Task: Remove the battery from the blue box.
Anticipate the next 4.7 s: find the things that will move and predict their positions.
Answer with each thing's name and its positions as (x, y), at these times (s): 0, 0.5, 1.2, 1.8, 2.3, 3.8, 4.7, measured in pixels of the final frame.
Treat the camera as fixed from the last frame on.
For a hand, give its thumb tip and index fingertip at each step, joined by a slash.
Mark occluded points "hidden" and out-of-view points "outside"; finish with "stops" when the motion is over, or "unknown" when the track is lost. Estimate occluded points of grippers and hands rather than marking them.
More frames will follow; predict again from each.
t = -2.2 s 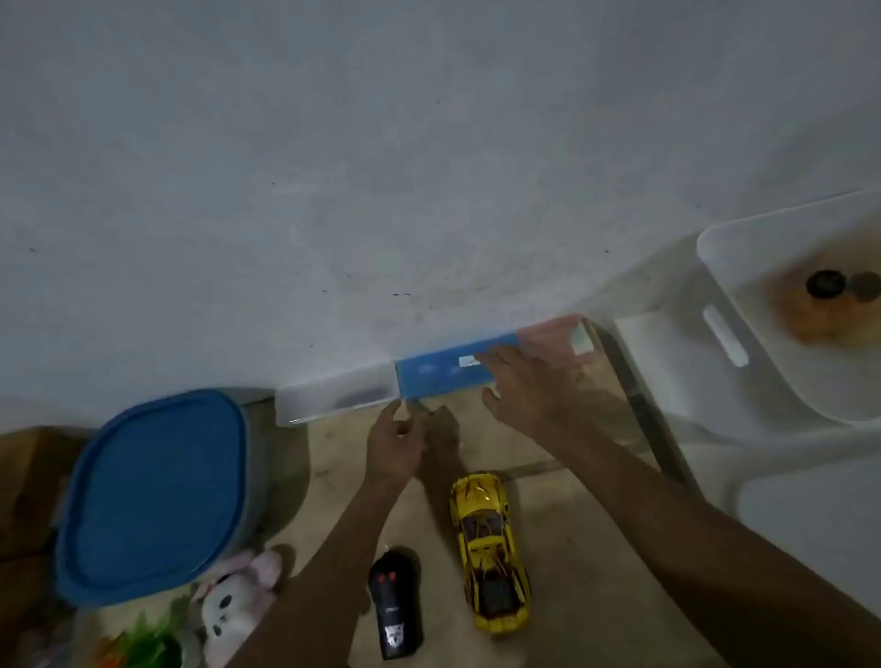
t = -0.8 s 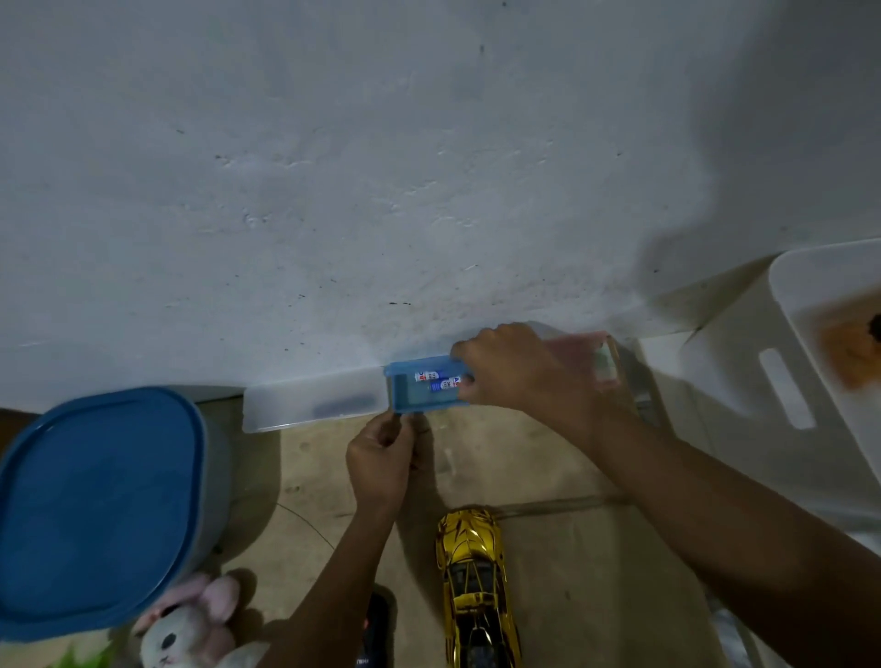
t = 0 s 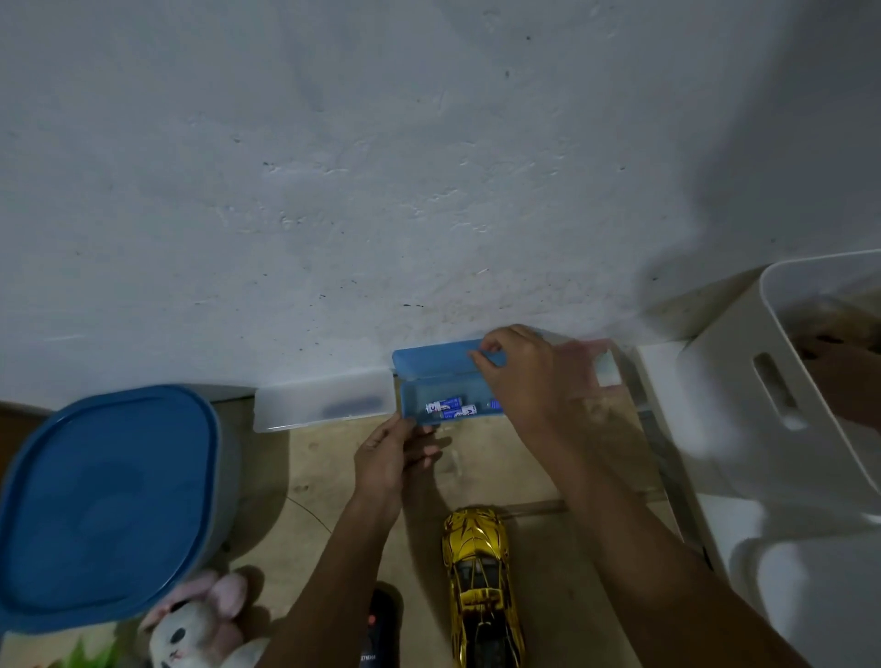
blue plastic box with hinged lid: (465, 380) (486, 376) stops
bunch of blue batteries: (453, 408) (453, 408) (446, 413) (471, 400) (503, 419) (504, 415) (510, 414)
left hand: (412, 420)/(415, 412) (413, 421)/(419, 420) (424, 417)/(440, 417) (421, 418)/(434, 416) stops
right hand: (475, 354)/(484, 355) (453, 410)/(464, 378) (442, 414)/(460, 407) (448, 409)/(477, 407) (492, 419)/(497, 403) (504, 426)/(491, 404) (514, 434)/(519, 416)

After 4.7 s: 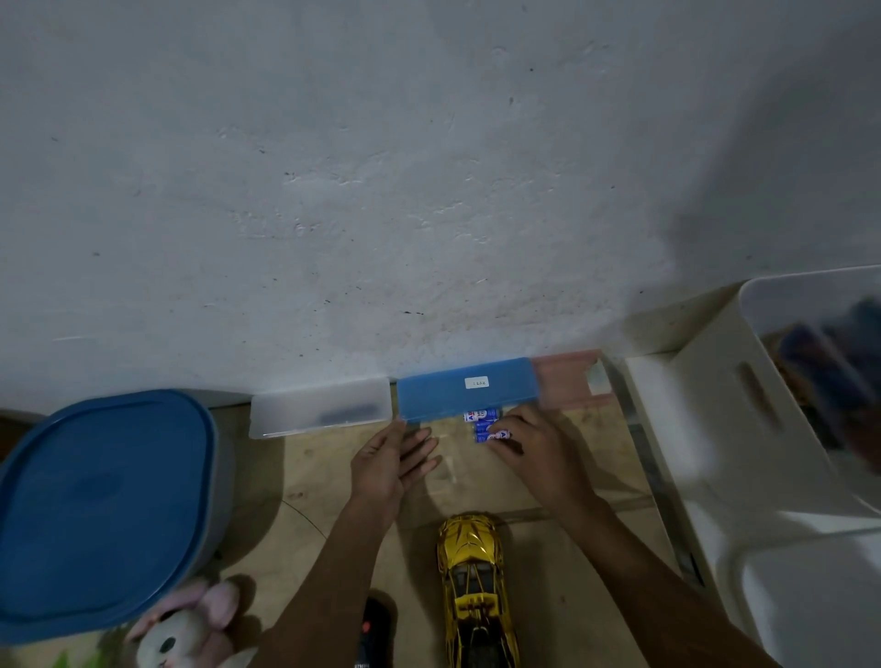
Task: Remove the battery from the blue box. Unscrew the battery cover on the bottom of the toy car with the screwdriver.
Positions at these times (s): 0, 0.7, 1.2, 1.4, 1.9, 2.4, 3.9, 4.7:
black-handled screwdriver: hidden hidden hidden hidden (311, 430) (311, 430) (490, 526) (498, 602)
gold toy car: (475, 601) (475, 601) (475, 601) (475, 601) (475, 601) (475, 601) (475, 601) (446, 599)
left hand: (405, 424)/(414, 422) (303, 436)/(280, 432) (285, 438)/(293, 436) (291, 438)/(296, 439) (263, 430)/(259, 426) (264, 441)/(263, 434) (357, 473)/(367, 469) (451, 594)/(426, 573)
right hand: (489, 444)/(494, 427) (341, 423)/(325, 399) (329, 425)/(315, 391) (318, 425)/(314, 403) (311, 390)/(312, 383) (318, 401)/(318, 397) (471, 516)/(479, 546) (475, 590)/(468, 610)

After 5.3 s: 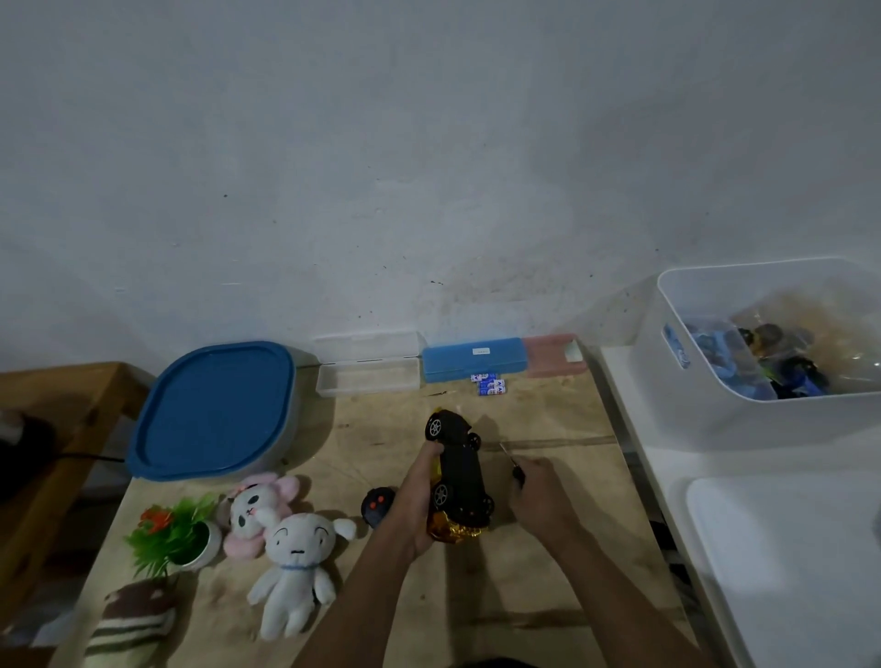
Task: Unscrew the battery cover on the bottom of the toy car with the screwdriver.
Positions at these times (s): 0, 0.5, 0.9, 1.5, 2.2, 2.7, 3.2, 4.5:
black-handled screwdriver: (513, 467) (522, 478) (529, 488) (542, 506) (542, 506) (518, 473) (494, 408) (488, 412)
gold toy car: (457, 475) (461, 470) (462, 469) (465, 474) (458, 475) (456, 460) (438, 439) (436, 439)
black battery cover: (463, 472) (463, 467) (463, 467) (468, 472) (465, 474) (459, 456) (443, 436) (444, 438)
left hand: (448, 447)/(470, 460) (448, 446)/(473, 458) (447, 438)/(469, 442) (449, 446)/(471, 449) (451, 447)/(453, 454) (439, 444)/(448, 440) (422, 424)/(437, 412) (428, 430)/(432, 405)
right hand: (517, 486)/(503, 467) (508, 448)/(510, 438) (461, 447)/(450, 426) (459, 450)/(454, 442) (461, 449)/(453, 442) (522, 487)/(527, 472) (501, 409)/(487, 413) (478, 411)/(473, 407)

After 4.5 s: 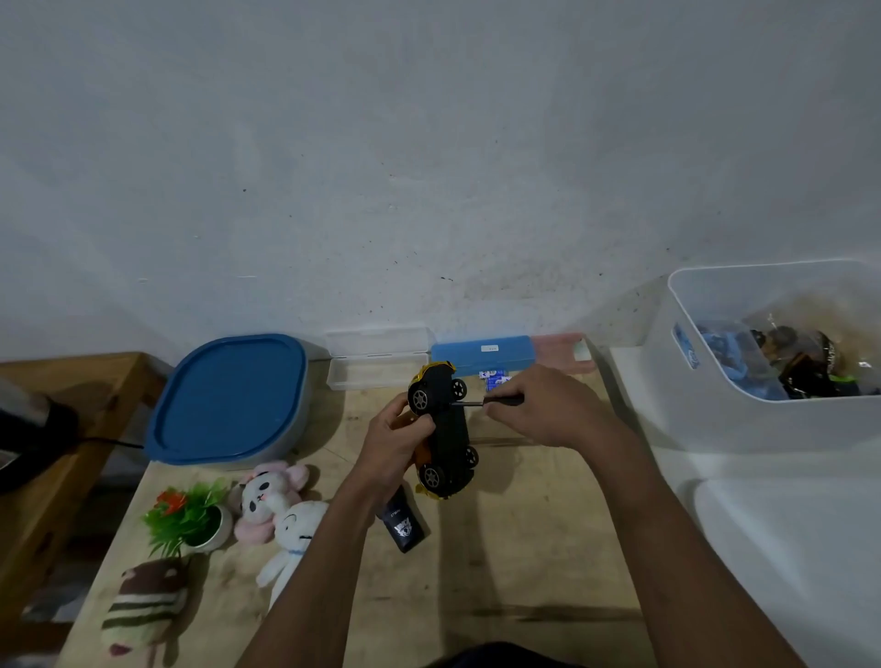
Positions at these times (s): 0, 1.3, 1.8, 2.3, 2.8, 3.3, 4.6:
black-handled screwdriver: (493, 401) (479, 388) (483, 391) (480, 387) (479, 385) (477, 380) (481, 386)
left hand: (435, 420)/(439, 396) (427, 414)/(433, 389) (427, 413)/(432, 390) (426, 408)/(431, 377) stops
right hand: (483, 401)/(479, 399) (489, 381)/(467, 373) (483, 387)/(482, 371) (485, 374)/(495, 381) (480, 375)/(496, 376) (480, 372)/(476, 365) (480, 383)/(482, 370)

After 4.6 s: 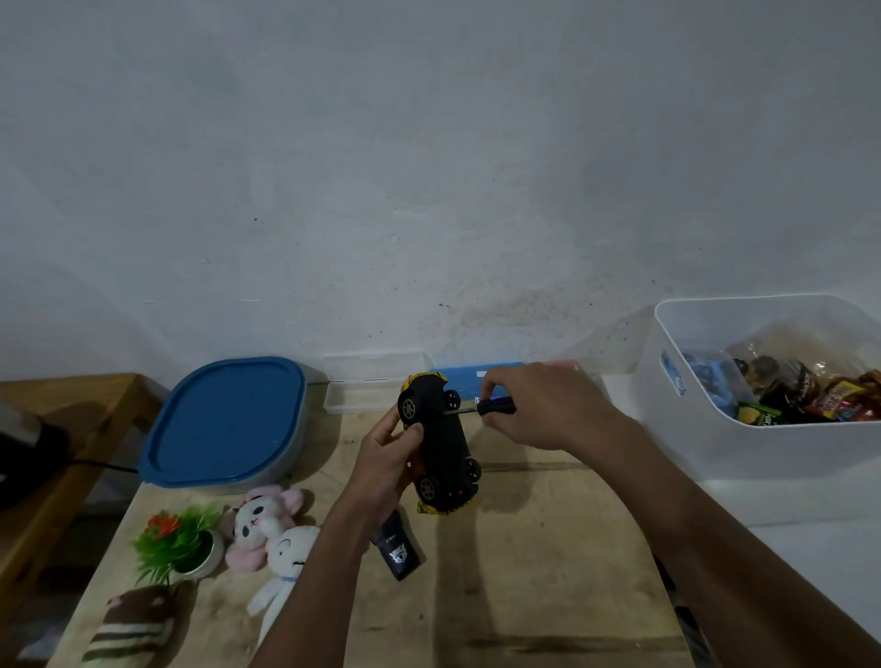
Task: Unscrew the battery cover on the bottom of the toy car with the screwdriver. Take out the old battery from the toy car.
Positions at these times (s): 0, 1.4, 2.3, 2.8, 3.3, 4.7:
black-handled screwdriver: (483, 408) (486, 407) (487, 416) (492, 408) (541, 414) (558, 472)
black battery cover: (445, 441) (436, 440) (448, 440) (450, 440) (500, 436) (526, 498)
left hand: (425, 429)/(428, 399) (426, 422)/(438, 407) (435, 424)/(446, 407) (431, 428)/(449, 410) (415, 434)/(426, 420) (419, 433)/(431, 416)
right hand: (481, 406)/(482, 393) (482, 421)/(484, 406) (451, 433)/(460, 407) (456, 435)/(469, 417) (514, 429)/(515, 421) (550, 479)/(555, 472)

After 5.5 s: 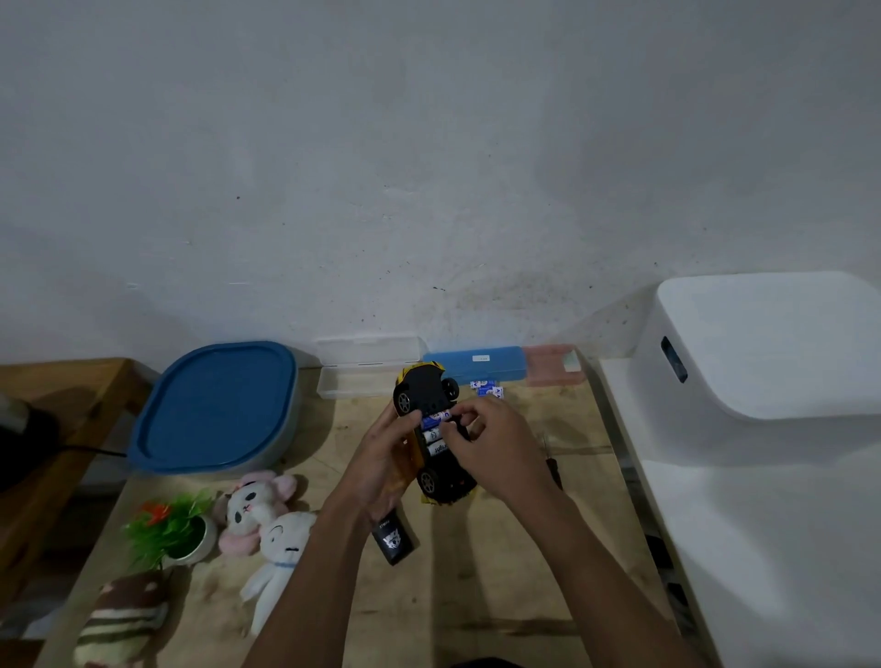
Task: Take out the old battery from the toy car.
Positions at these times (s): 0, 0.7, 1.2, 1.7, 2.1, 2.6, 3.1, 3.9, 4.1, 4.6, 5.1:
gold toy car: (434, 432) (443, 443) (450, 444) (442, 439) (446, 441) (438, 433) (435, 443) (439, 445) (440, 443) (427, 446) (409, 431)
blue and white battery: (436, 419) (445, 429) (446, 425) (448, 421) (449, 427) (468, 419) (465, 430) (480, 434) (483, 435) (492, 437) (469, 448)
white battery with dark lettering: (432, 434) hidden hidden (442, 437) (440, 442) (443, 430) (442, 442) (466, 406) (472, 398) (490, 447) (468, 455)
white battery with dark lettering: (436, 448) (445, 458) (454, 459) (448, 450) (450, 453) hidden hidden (441, 457) (446, 452) (432, 454) (425, 444)
left hand: (426, 414)/(434, 390) (437, 424)/(443, 397) (439, 428)/(447, 400) (430, 413)/(437, 396) (430, 408)/(440, 395) (419, 406)/(442, 392) (428, 421)/(436, 397) (428, 414)/(439, 399) (419, 416)/(439, 400) (408, 420)/(425, 410) (403, 419)/(402, 391)
right hand: (443, 418)/(451, 408) (440, 428)/(455, 420) (451, 422)/(461, 424) (453, 426)/(457, 405) (446, 431)/(457, 422) (438, 434)/(437, 422) (423, 454)/(437, 437) (431, 432)/(436, 434) (464, 400)/(459, 423) (485, 410)/(487, 421) (427, 444)/(434, 429)

